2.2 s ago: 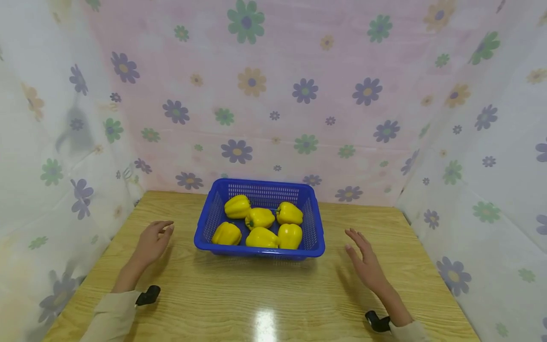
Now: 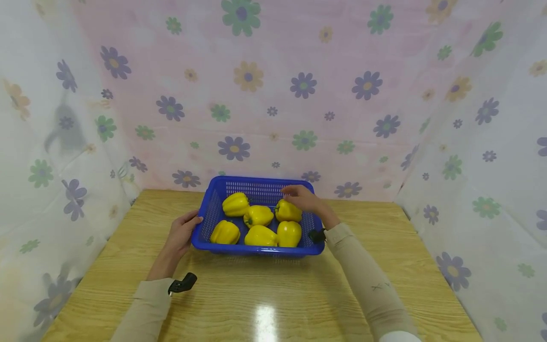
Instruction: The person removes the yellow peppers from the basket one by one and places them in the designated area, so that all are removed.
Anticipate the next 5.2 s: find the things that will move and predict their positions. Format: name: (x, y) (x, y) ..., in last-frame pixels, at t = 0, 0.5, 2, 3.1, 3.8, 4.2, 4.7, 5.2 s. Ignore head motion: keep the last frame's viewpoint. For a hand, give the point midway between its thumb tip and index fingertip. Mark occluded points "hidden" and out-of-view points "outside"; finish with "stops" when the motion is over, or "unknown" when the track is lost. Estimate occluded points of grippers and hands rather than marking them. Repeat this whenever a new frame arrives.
yellow bell pepper: (289, 211) (289, 211) (282, 213) (282, 213) (286, 204) (291, 205) (302, 209) (324, 224)
right hand: (288, 195) (289, 201) (282, 210) (282, 211) (289, 198) (296, 197) (309, 206) (334, 221)

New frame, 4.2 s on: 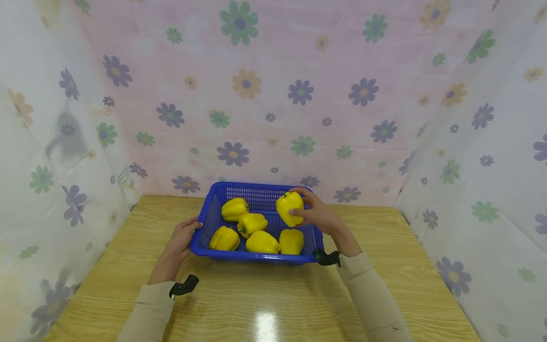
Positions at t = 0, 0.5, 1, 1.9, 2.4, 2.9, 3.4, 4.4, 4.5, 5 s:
yellow bell pepper: (290, 209) (300, 213) (322, 228) (345, 251) (342, 252) (340, 247) (338, 242) (331, 226) (331, 224) (328, 218)
right hand: (295, 202) (307, 210) (332, 226) (357, 246) (352, 244) (350, 242) (348, 235) (338, 219) (338, 217) (335, 211)

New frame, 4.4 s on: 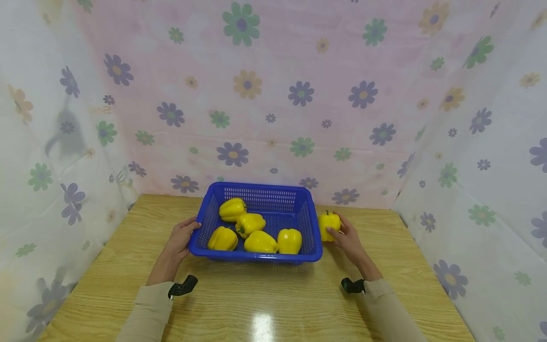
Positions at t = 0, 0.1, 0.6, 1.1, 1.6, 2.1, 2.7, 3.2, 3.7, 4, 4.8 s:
yellow bell pepper: (329, 227) (329, 225) (327, 219) stops
right hand: (336, 221) (336, 219) (333, 212) (331, 210) (329, 210) (329, 211) (330, 212) (329, 213) (341, 210) (338, 208) (308, 203)

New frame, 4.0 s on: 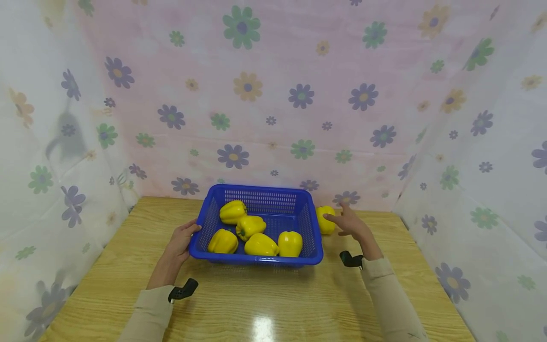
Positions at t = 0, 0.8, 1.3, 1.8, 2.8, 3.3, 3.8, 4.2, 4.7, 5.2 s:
yellow bell pepper: (290, 244) (290, 244) (290, 244) (293, 244) (288, 240) (284, 240) (278, 238) (277, 236) (278, 229) (282, 222)
right hand: (339, 210) (309, 205) (289, 218) (292, 227) (289, 233) (286, 234) (278, 235) (279, 231) (279, 226) (282, 218)

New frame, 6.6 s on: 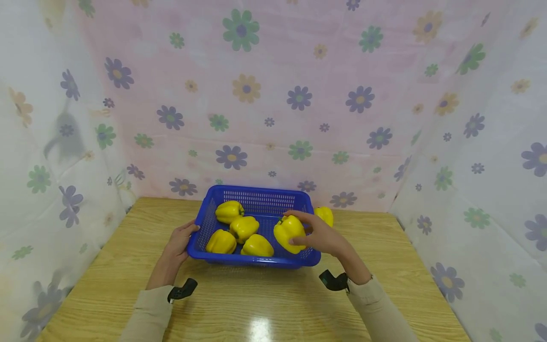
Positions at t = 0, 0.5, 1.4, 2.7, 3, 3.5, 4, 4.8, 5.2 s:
yellow bell pepper: (290, 235) (295, 240) (338, 255) (350, 252) (350, 248) (348, 238) (347, 231) (346, 225) (346, 223)
right hand: (291, 228) (299, 233) (348, 249) (358, 247) (358, 241) (356, 232) (356, 225) (354, 218) (354, 217)

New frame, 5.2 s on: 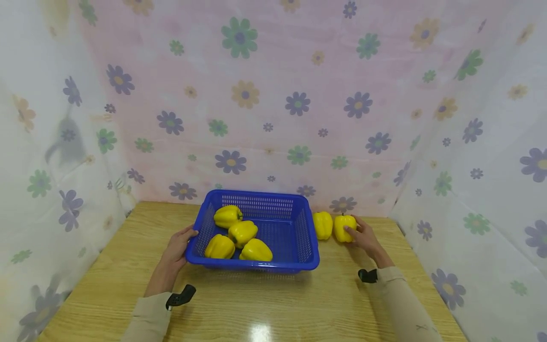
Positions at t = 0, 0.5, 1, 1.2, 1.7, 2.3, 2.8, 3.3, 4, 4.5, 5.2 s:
yellow bell pepper: (256, 251) (256, 251) (256, 251) (256, 251) (256, 251) (256, 251) (256, 251) (256, 251) (256, 251) (255, 251) (267, 247)
right hand: (354, 221) (351, 221) (354, 220) (358, 221) (351, 216) (321, 224) (295, 226) (271, 214) (261, 242) (258, 248) (266, 242)

